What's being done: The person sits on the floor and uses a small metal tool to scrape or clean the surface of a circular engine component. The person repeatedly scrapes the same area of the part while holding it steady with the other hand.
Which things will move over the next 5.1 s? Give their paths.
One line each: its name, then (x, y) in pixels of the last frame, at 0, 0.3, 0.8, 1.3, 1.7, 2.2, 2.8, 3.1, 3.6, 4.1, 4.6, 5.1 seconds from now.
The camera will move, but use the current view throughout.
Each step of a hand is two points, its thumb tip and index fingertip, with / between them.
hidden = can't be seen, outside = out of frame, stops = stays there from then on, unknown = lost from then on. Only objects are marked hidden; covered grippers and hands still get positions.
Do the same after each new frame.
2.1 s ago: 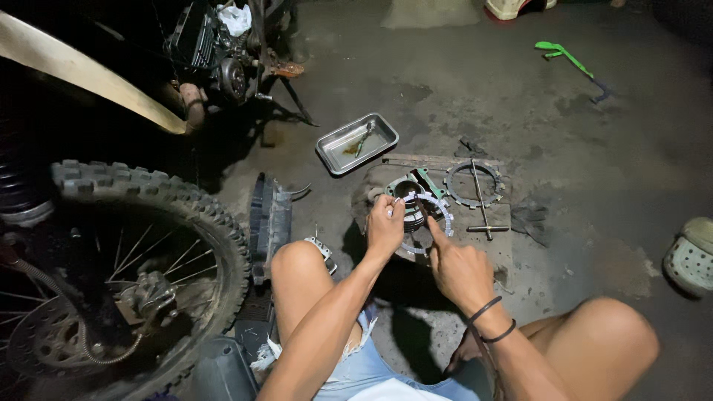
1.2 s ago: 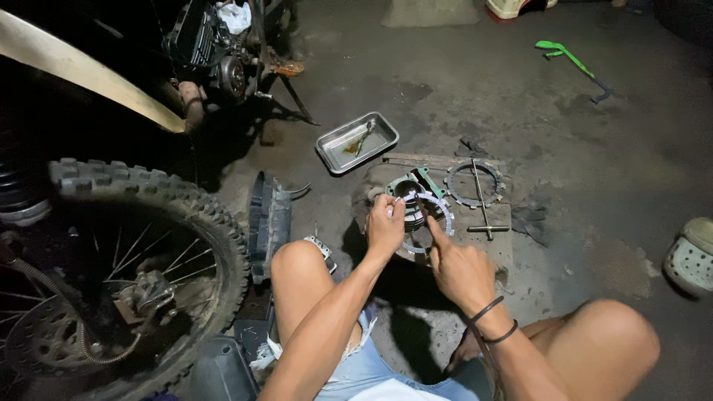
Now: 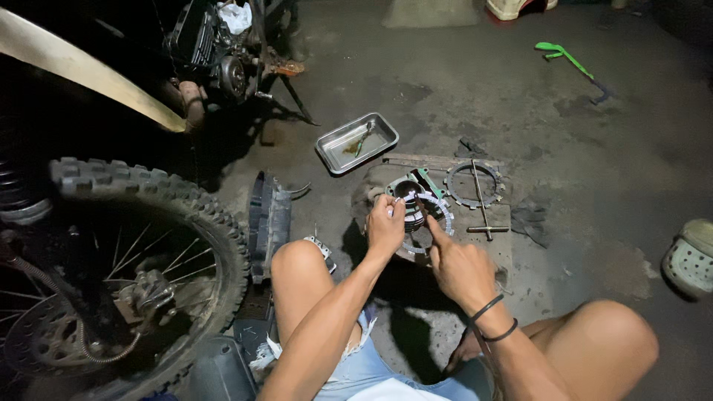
toothed metal clutch plate ring: (424, 223) (424, 223) (424, 223) (423, 223) (422, 222) (422, 223) (422, 222) (421, 222) (424, 225) (429, 229) (437, 231) (430, 221)
slim metal hand file: (426, 213) (424, 209) (428, 207) (427, 212) (438, 203) (439, 208) (451, 206) (454, 206) (462, 202) (476, 191) (493, 202) (454, 206)
left hand: (401, 201)/(398, 207) (401, 200)/(398, 206) (401, 200)/(398, 206) (400, 200)/(398, 206) (400, 201)/(398, 207) (398, 202)/(400, 208) (398, 203)/(401, 207) (399, 203)/(402, 207) (402, 204)/(405, 206) (405, 206)/(409, 207) (420, 214)/(421, 222) (405, 197)/(407, 204)
right hand: (436, 250)/(427, 219) (435, 247)/(426, 217) (439, 246)/(433, 216) (437, 245)/(431, 217) (447, 246)/(441, 211) (448, 244)/(445, 214) (455, 237)/(454, 211) (458, 235)/(456, 209) (470, 228)/(467, 206) (477, 229)/(477, 204) (492, 232)/(494, 206) (462, 233)/(458, 210)

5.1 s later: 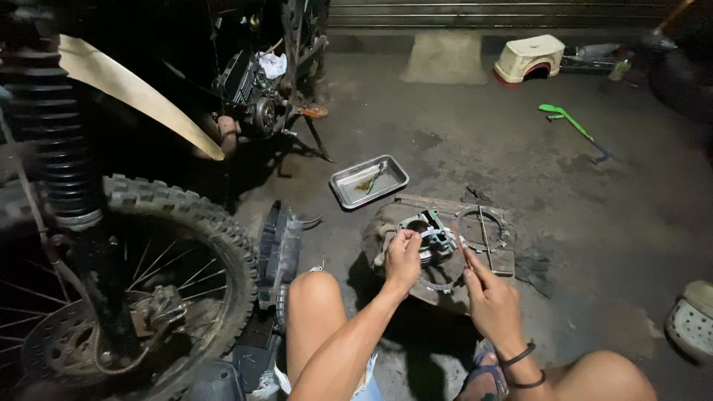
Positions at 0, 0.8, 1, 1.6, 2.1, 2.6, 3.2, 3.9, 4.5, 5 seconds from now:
slim metal hand file: (463, 247) (433, 257) stops
right hand: (470, 274)/(467, 252) (443, 285)/(438, 260) (443, 287)/(437, 261) stops

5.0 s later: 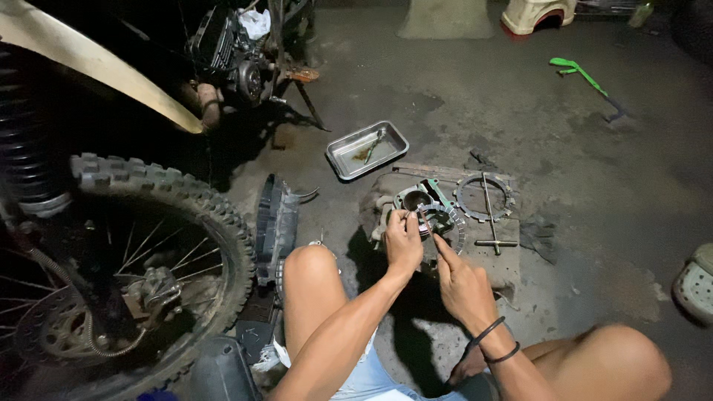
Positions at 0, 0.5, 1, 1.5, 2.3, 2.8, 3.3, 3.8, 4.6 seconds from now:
slim metal hand file: (431, 232) (431, 230) (429, 226) (430, 230) (463, 203) (451, 221) (434, 224) stops
right hand: (443, 261)/(433, 237) (444, 260)/(435, 236) (442, 259)/(431, 234) (445, 263)/(433, 237) (471, 232)/(469, 211) (458, 249)/(455, 221) (446, 258)/(436, 232) (444, 259)/(436, 230) (445, 257)/(436, 225)

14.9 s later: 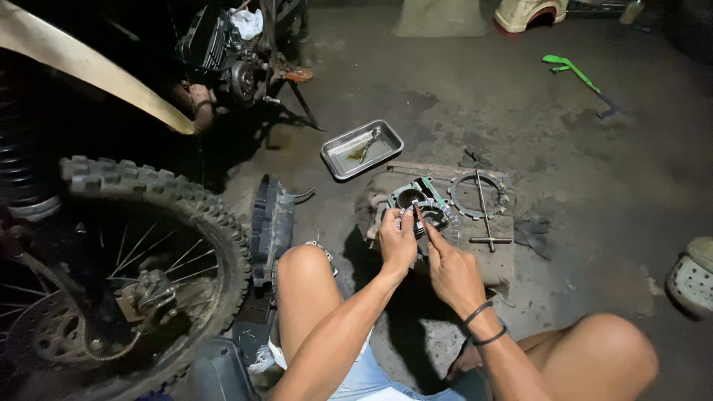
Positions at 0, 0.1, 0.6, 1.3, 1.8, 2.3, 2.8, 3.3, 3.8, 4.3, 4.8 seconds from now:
slim metal hand file: (422, 221) (423, 221) (463, 213) (460, 208) (458, 204) (430, 220) (426, 218) stops
right hand: (434, 249)/(427, 226) (434, 252)/(427, 228) (459, 239)/(463, 215) (451, 234)/(461, 213) (458, 230)/(460, 209) (436, 247)/(431, 219) stops

